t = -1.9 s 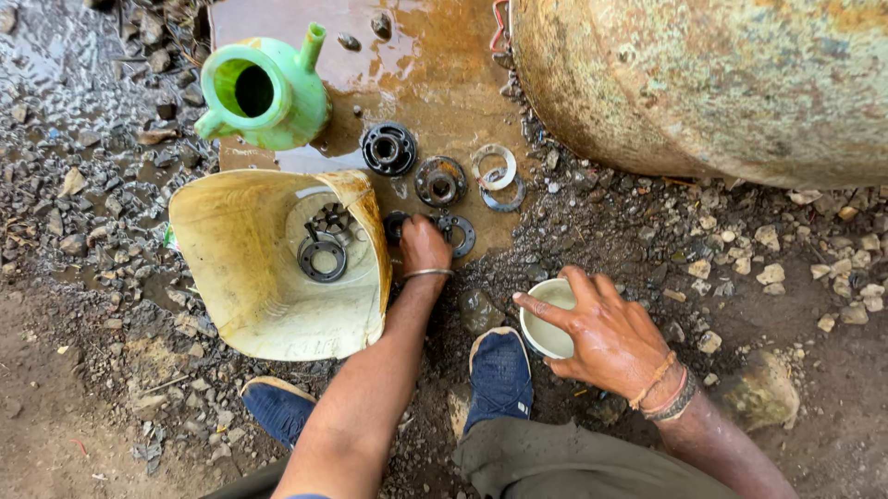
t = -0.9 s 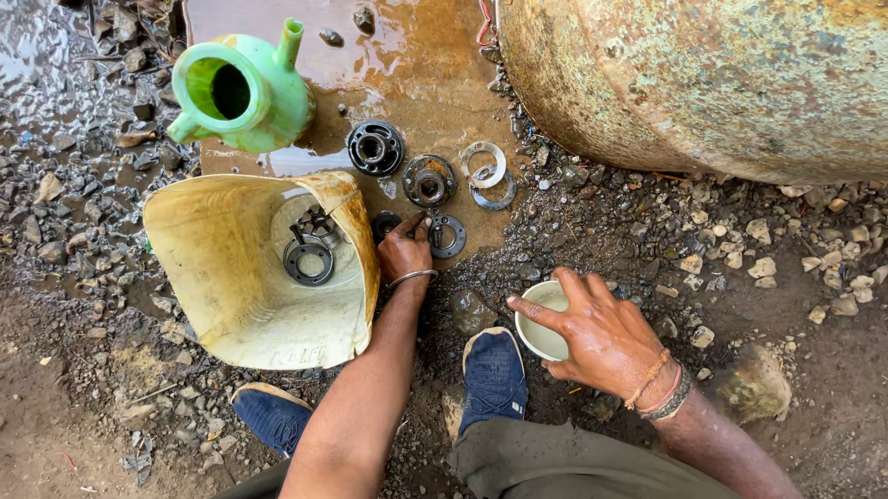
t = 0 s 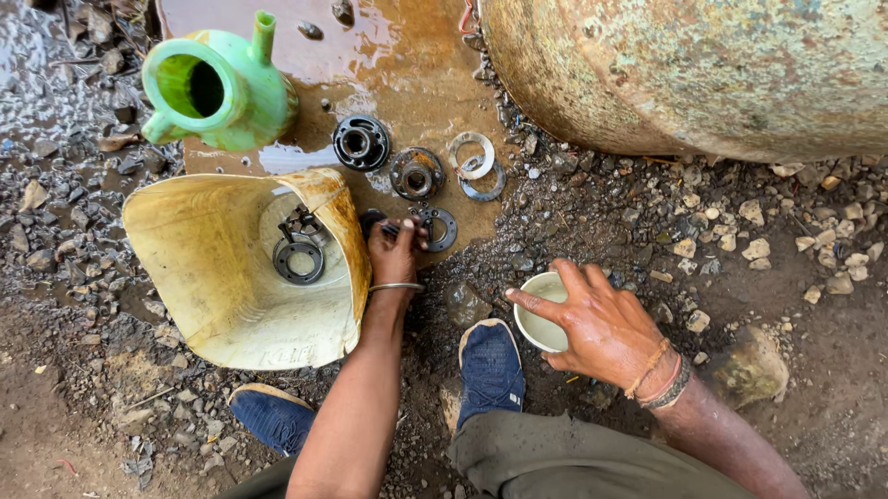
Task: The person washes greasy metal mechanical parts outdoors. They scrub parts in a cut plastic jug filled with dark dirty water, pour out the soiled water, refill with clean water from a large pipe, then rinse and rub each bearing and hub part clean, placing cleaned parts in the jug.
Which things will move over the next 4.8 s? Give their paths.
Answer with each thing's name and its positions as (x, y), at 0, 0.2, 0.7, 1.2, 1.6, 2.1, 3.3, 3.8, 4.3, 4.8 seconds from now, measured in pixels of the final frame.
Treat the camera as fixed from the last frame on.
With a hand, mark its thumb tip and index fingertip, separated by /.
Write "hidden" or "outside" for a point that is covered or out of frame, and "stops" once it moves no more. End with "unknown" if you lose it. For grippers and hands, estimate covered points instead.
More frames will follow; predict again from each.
white and blue plastic tub: (545, 312) (543, 314) (541, 315) (543, 315) (543, 316) (541, 314) (535, 323) (519, 327) (564, 303) (552, 307)
handful of dark bolts: (402, 229) hidden hidden hidden (415, 245) hidden (457, 247) (472, 236) (367, 255) (295, 273)
left hand: (408, 220)/(403, 220) (424, 232)/(411, 233) (438, 235)/(434, 239) (450, 236)/(429, 231) (413, 242)/(416, 237) (431, 228)/(427, 219) (444, 225)/(462, 237) (442, 209)/(490, 199) (328, 226)/(390, 225) (282, 235)/(294, 253)
right hand: (552, 363)/(501, 289) (552, 366)/(500, 294) (550, 365)/(495, 294) (553, 368)/(497, 295) (553, 368)/(500, 295) (550, 365)/(497, 293) (558, 371)/(494, 306) (528, 373)/(478, 298) (573, 347)/(532, 267) (559, 350)/(509, 269)

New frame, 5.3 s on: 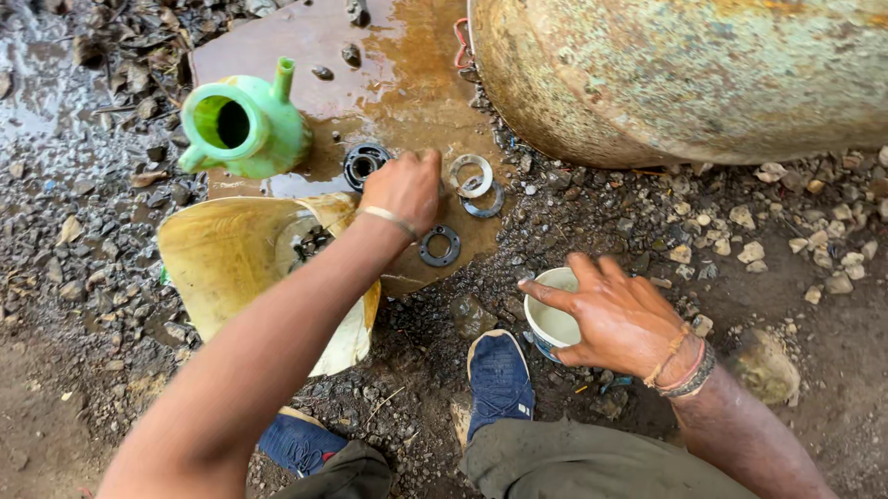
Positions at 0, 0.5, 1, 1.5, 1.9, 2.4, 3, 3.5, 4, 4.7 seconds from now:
white and blue plastic tub: (555, 313) (581, 327) (565, 315) (567, 320) (563, 317) (561, 319) (562, 324) (561, 329) (562, 333) (560, 325)
rusty flanged hub with studs: (427, 174) (436, 154) (417, 153) stops
left hand: (434, 193)/(421, 169) (420, 159)/(418, 151) (417, 208)/(419, 209) (416, 220)/(411, 209) (423, 222)/(408, 225) (428, 228)/(413, 224) (448, 224)/(422, 229) (429, 223)/(425, 216) (431, 210)/(422, 207) (329, 282)/(296, 300)
right hand: (567, 358)/(517, 286) (592, 370)/(543, 296) (577, 367)/(528, 296) (576, 373)/(530, 299) (573, 369)/(524, 297) (571, 374)/(522, 299) (573, 381)/(521, 304) (574, 384)/(523, 310) (572, 387)/(519, 311) (573, 374)/(523, 306)

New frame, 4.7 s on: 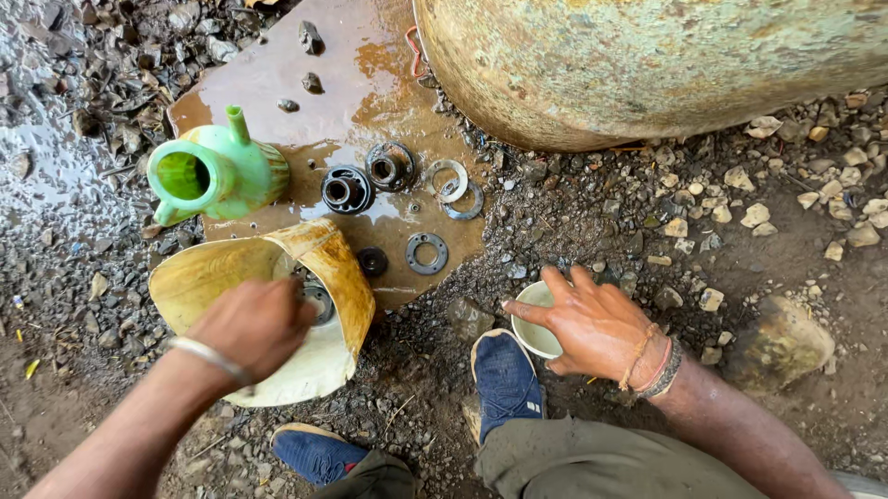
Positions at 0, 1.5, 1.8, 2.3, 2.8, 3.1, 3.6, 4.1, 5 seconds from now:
white and blue plastic tub: (541, 320) (523, 321) (525, 322) (520, 329) (558, 335) (502, 326) (517, 304) (528, 310) (538, 326)
flat metal ring with bolt holes: (426, 252) (427, 250) (433, 251) (480, 254) (507, 243) (430, 272) hidden hidden (282, 294)
left hand: (308, 307)/(281, 328) (447, 245)/(429, 256) (456, 254)/(440, 257) (463, 243)/(476, 247) (520, 253)/(506, 244) (445, 266)/(430, 302) (276, 287)/(263, 283) (338, 281)/(337, 290) (433, 221)/(429, 199)
right hand: (560, 369)/(501, 306) (545, 372)/(485, 309) (547, 371)/(485, 310) (527, 365)/(494, 308) (537, 354)/(517, 291) (519, 376)/(470, 310) (536, 348)/(472, 282) (543, 357)/(488, 287) (547, 378)/(496, 307)

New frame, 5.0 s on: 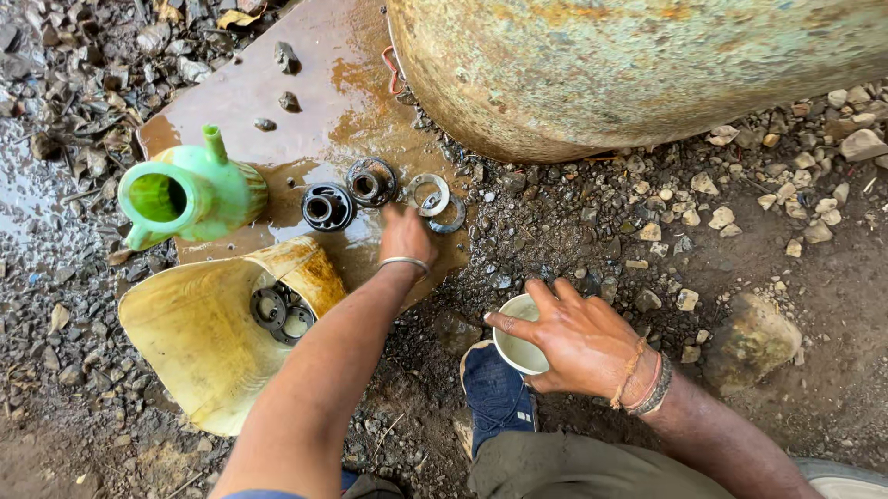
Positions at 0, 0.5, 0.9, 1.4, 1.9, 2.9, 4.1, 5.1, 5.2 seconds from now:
white and blue plastic tub: (524, 334) (525, 334) (536, 336) (537, 337) (540, 338) (508, 312) (518, 342) (573, 368) (576, 366)
black metal hub: (326, 207) (326, 207) (326, 207) (326, 207) (326, 207) (326, 207) hidden (447, 251) (448, 251)
thin silver washers: (433, 201) (443, 213) (486, 247) (479, 256) (487, 262) (264, 306) hidden (281, 297) (281, 297)
left hand: (414, 236)/(409, 214) (439, 236)/(434, 225) (468, 240)/(470, 245) (476, 240)/(470, 245) (498, 271)/(489, 272) (298, 339)/(281, 316) (346, 209)/(340, 205) (425, 231)/(466, 221) (424, 235)/(463, 220)
right hand: (536, 386)/(482, 318) (535, 383)/(482, 318) (517, 351)/(494, 304) (514, 350)/(492, 302) (495, 344)/(510, 308) (521, 347)/(465, 287) (524, 374)/(476, 316) (518, 354)/(521, 315) (518, 352)/(531, 312)

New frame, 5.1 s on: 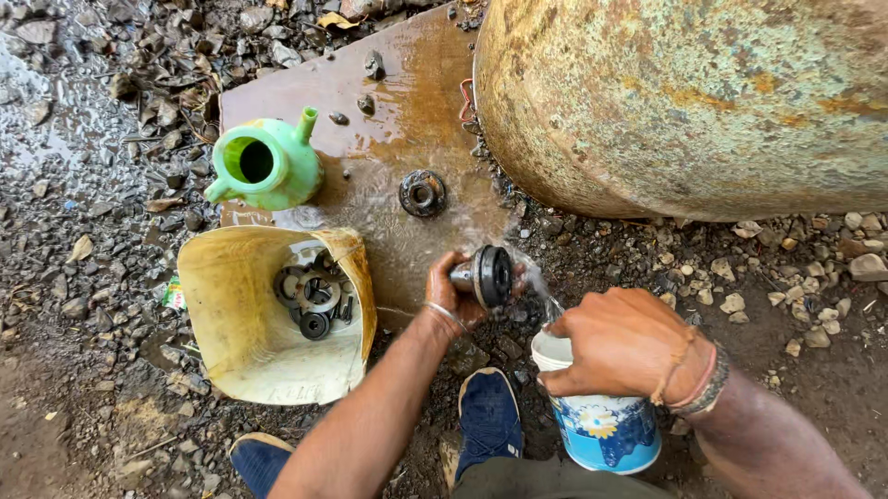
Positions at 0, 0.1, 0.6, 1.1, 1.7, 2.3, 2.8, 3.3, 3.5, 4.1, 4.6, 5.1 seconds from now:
white and blue plastic tub: (599, 409) (603, 408) (595, 401) (595, 385) (584, 349) hidden hidden hidden hidden hidden hidden hidden
black metal hub: (483, 276) (483, 276) (488, 279) (324, 302) (288, 251) (282, 253) (275, 255) (275, 255) (275, 255) hidden hidden hidden
rusty flanged hub with studs: (422, 193) (422, 193) (422, 193) (422, 193) (422, 193) (422, 193) (417, 186) (436, 186) (456, 176) hidden hidden hidden
left hand: (466, 253)/(505, 252) (464, 256)/(503, 251) (470, 252)/(515, 243) (333, 337)/(322, 286) (311, 252)/(282, 246) (322, 237)/(313, 246) (445, 197)/(431, 189) (430, 182)/(423, 179) (482, 186)/(471, 184) unknown
right hand: (551, 384)/(555, 349) (551, 382)/(566, 349) (548, 378)/(588, 347) (571, 368)/(597, 355) (591, 368)/(598, 345) (662, 295)/(670, 284) (688, 259)/(692, 250) (713, 201)/(712, 193) (771, 150)/(767, 140) unknown

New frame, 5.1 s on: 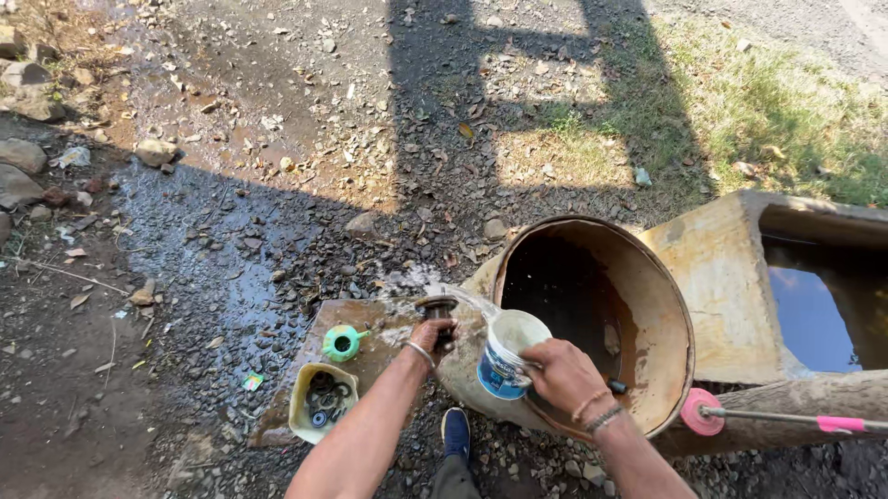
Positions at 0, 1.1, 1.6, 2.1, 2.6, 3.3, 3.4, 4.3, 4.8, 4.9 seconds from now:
white and blue plastic tub: (512, 355) (580, 343) (580, 343) (580, 343) (580, 343) (580, 343) (580, 343) hidden hidden hidden
rusty flanged hub with studs: (438, 316) (417, 357) (408, 379) (463, 305) (466, 269) (469, 316) (448, 337) outside outside outside
brown glass bottle: hidden (582, 367) (586, 359) (656, 157) hidden hidden hidden hidden hidden hidden
left hand: (455, 315)/(455, 319) (433, 365)/(428, 361) (423, 387)/(419, 391) (485, 310)/(464, 305) (485, 281)/(473, 278) (483, 332)/(459, 320) (436, 353)/(429, 358) outside outside outside
right hand: (527, 367)/(523, 358) (524, 341)/(522, 325) (563, 350)/(558, 339) (548, 300)/(545, 303) (521, 260)/(511, 257) (473, 314)/(455, 300) (455, 341)/(438, 325) outside outside outside

